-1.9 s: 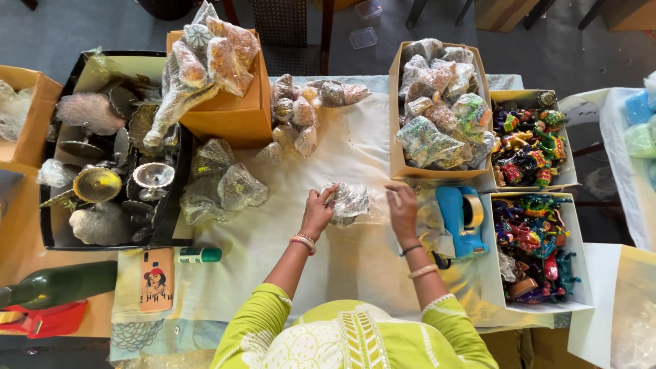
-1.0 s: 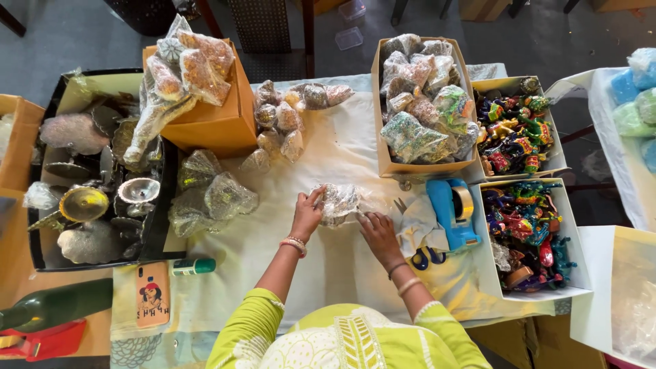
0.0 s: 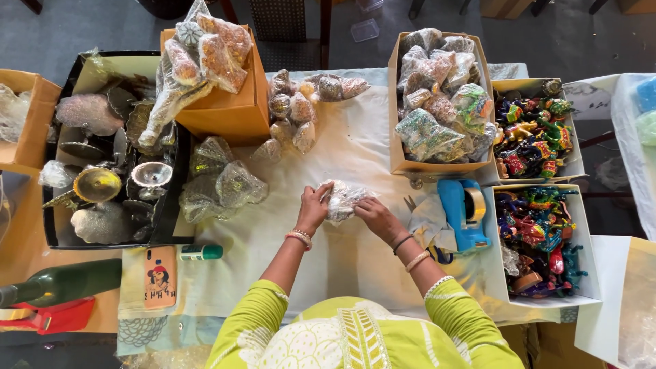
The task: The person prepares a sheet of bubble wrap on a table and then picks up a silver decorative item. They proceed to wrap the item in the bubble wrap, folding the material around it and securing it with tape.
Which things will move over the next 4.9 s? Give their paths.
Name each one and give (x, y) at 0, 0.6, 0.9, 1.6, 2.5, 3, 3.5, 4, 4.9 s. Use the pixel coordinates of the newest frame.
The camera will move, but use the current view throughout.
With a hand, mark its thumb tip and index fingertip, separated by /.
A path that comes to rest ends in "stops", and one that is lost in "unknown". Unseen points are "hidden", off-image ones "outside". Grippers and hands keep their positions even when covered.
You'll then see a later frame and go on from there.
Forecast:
left hand: (328, 198)/(334, 184) (331, 196)/(333, 187) (355, 213)/(355, 187) (357, 229)/(358, 204) (355, 226)/(355, 206) (361, 221)/(351, 200) (355, 204)/(352, 203) (355, 205)/(352, 196) (356, 206)/(355, 201)
right hand: (359, 215)/(355, 211) (355, 210)/(353, 204) (357, 207)/(355, 202) (355, 202)/(364, 184) (370, 204)/(377, 206) (361, 207)/(362, 198) (358, 201)/(371, 179) (358, 204)/(361, 196) (359, 201)/(368, 192)

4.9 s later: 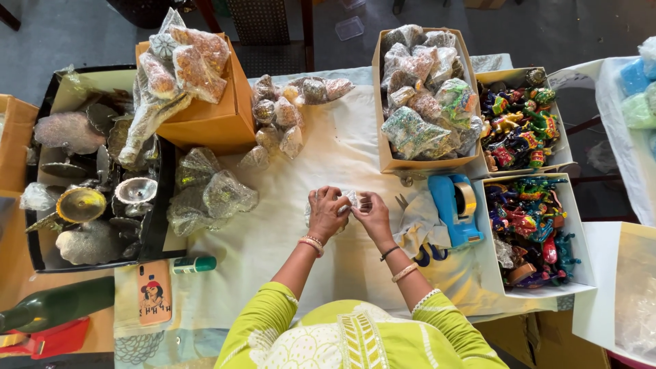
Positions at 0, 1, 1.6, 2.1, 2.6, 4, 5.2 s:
left hand: (350, 211)/(348, 206) (347, 216)/(349, 208) (345, 221)/(347, 204) (346, 230)/(347, 205) (335, 223)/(348, 202) (334, 231)/(350, 202) (345, 228)/(345, 194)
right hand: (352, 206)/(360, 196) (351, 206)/(352, 199) (350, 206)/(353, 201) (350, 211)/(354, 201) (350, 206)/(354, 197) (345, 236)/(348, 224) (342, 219)/(343, 207)

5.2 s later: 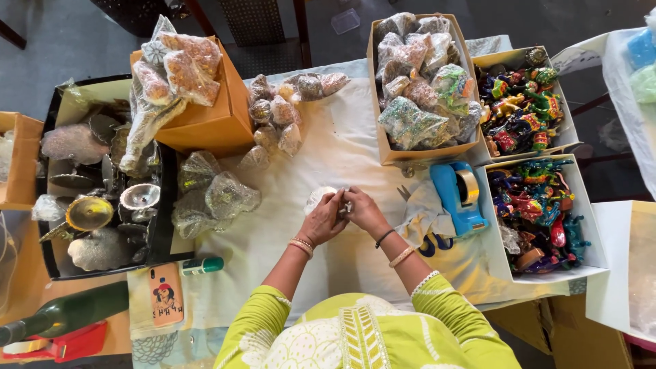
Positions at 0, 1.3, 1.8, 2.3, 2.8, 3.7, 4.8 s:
left hand: (345, 220)/(342, 187) (345, 217)/(351, 198) (347, 219)/(349, 206) stops
right hand: (342, 212)/(342, 200) (355, 216)/(359, 213) (351, 211)/(350, 197) (350, 207)/(348, 198) (351, 209)/(344, 191) stops

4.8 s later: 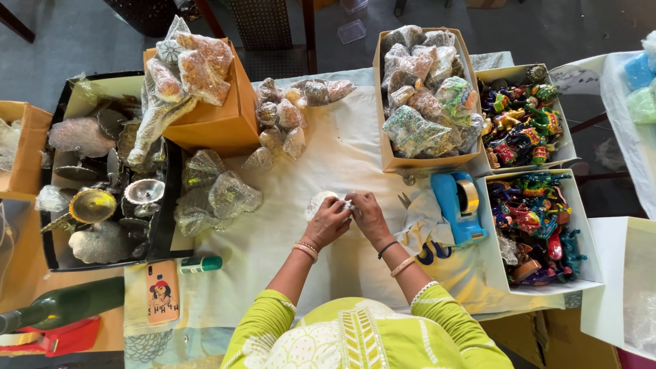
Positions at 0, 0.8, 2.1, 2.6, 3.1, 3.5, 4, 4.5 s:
right hand: (353, 209)/(347, 198) (433, 221)/(433, 210) (473, 233)/(483, 234) (476, 237)/(476, 238) (453, 250)/(455, 252) (375, 231)/(379, 228) (356, 214)/(360, 208) (357, 210)/(364, 196)

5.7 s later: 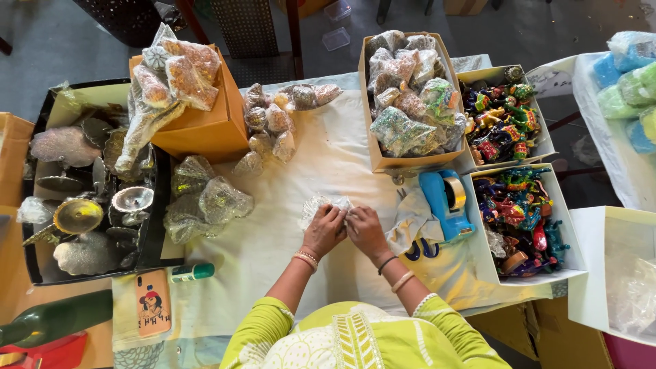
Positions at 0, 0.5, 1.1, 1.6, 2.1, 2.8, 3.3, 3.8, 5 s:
right hand: (350, 222)/(347, 213) (347, 208)/(353, 205) (348, 211)/(356, 202) (369, 213)/(379, 201) (462, 222)/(466, 222) (471, 231)/(481, 230) (451, 247)/(453, 248) (372, 221)/(377, 220) (348, 209)/(357, 206)

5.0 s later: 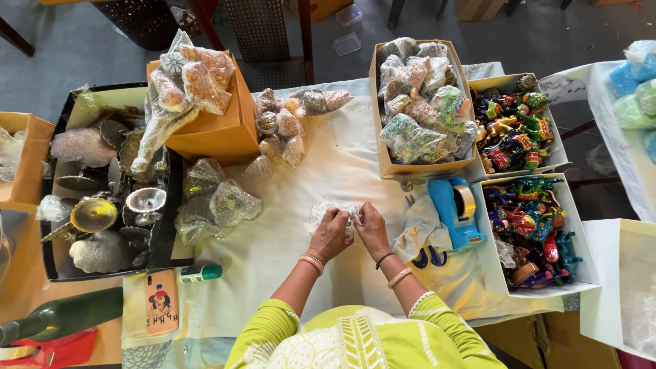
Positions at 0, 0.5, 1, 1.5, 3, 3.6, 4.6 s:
left hand: (348, 231)/(347, 216) (350, 230)/(346, 215) (349, 225)/(349, 213) (340, 221)/(342, 208) (310, 223)/(305, 223) (309, 224)/(314, 220) (316, 220)/(314, 213)
right hand: (355, 214)/(363, 211) (355, 215)/(361, 208) (349, 238)/(348, 223) (343, 232)/(348, 220) (344, 229)/(341, 213) stops

